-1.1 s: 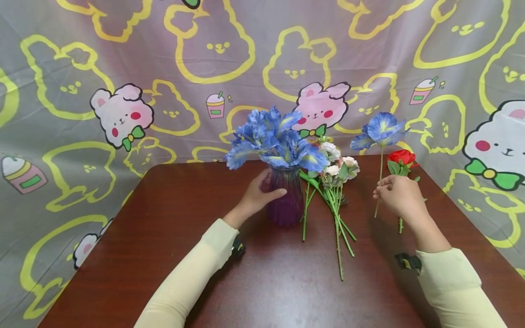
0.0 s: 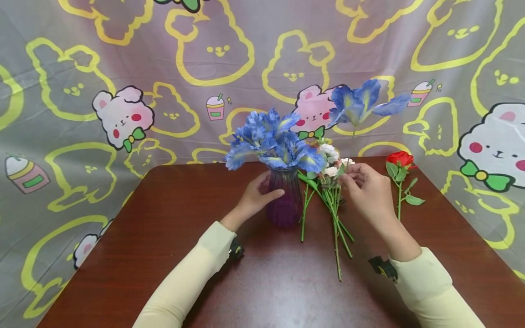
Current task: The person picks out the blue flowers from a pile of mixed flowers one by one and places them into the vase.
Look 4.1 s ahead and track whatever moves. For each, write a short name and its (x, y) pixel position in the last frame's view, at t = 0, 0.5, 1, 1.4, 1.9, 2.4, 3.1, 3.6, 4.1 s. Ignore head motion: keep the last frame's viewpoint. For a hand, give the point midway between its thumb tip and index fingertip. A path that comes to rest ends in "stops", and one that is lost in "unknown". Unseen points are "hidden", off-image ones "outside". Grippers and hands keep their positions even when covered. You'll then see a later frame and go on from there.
blue iris flower: (356, 108) (341, 104) (315, 112) (290, 127) (265, 159) (257, 165) (251, 164) (227, 153) (208, 145)
left hand: (276, 180) (274, 178) (266, 174) (272, 180) (276, 180) (271, 180) (265, 178) (246, 164) (235, 157)
right hand: (344, 175) (326, 176) (311, 183) (299, 190) (288, 199) (283, 204) (281, 207) (293, 197) (293, 188)

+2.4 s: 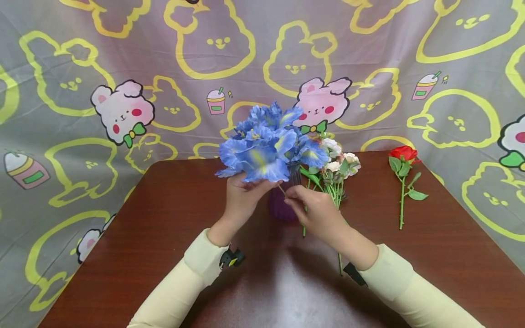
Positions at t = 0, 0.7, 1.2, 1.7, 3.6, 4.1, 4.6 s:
blue iris flower: (258, 160) (253, 160) (229, 149) (208, 141) (196, 143) hidden hidden
left hand: (273, 176) (266, 174) (247, 159) (237, 153) (225, 147) unknown
right hand: (285, 200) (283, 204) (295, 193) (295, 184) (293, 179) stops

